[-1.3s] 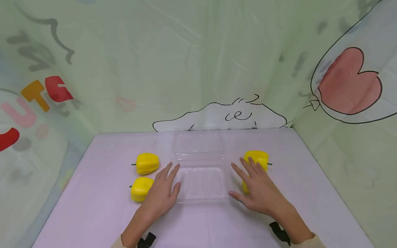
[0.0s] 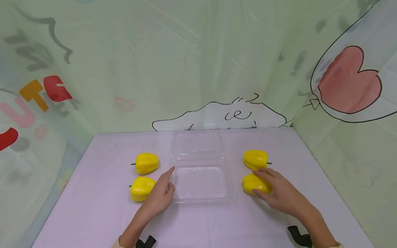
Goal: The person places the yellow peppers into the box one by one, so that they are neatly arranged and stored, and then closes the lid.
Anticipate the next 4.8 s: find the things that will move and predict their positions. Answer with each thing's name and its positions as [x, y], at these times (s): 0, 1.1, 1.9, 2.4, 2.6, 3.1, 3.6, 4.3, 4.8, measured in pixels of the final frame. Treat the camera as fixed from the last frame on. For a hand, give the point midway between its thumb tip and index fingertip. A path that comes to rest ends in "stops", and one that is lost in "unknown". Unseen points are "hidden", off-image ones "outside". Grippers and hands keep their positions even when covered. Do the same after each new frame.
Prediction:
yellow bell pepper: [257, 185] [257, 184] [256, 184] [256, 184] [256, 183] [252, 181] [248, 177] [239, 176] [232, 176]
right hand: [260, 182] [265, 183] [265, 183] [265, 183] [265, 183] [261, 180] [257, 177] [247, 175] [241, 177]

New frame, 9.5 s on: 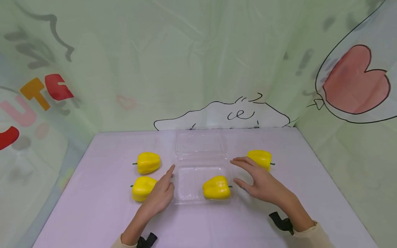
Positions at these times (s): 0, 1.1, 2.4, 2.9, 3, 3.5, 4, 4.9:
right hand: [241, 172] [269, 158] [271, 158] [270, 158] [270, 158] [270, 158] [271, 158] [265, 156]

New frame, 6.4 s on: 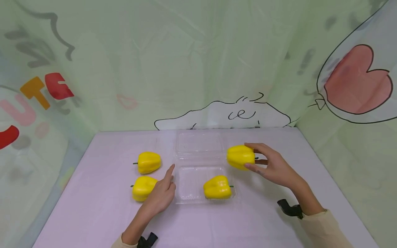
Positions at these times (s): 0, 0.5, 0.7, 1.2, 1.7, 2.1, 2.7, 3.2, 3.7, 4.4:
yellow bell pepper: [241, 157] [234, 156] [232, 156] [227, 159] [221, 161] [218, 163] [217, 164] [217, 165] stops
right hand: [253, 155] [246, 154] [244, 154] [239, 157] [234, 159] [231, 161] [229, 163] [228, 163] stops

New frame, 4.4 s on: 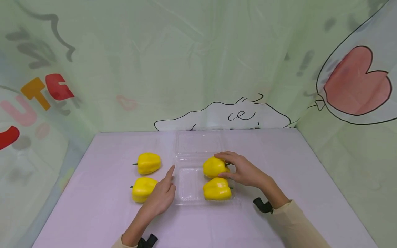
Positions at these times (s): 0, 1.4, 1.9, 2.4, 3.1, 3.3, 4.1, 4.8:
right hand: [226, 166] [226, 164] [226, 165] [226, 167] [226, 167] [226, 167] [227, 165] [240, 168]

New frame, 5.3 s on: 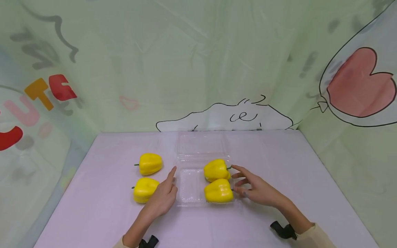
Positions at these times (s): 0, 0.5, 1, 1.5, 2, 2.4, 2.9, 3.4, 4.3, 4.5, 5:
left hand: [184, 174] [184, 175] [185, 175] [185, 174] [185, 175] [183, 176] [167, 175] [152, 180] [156, 185] stops

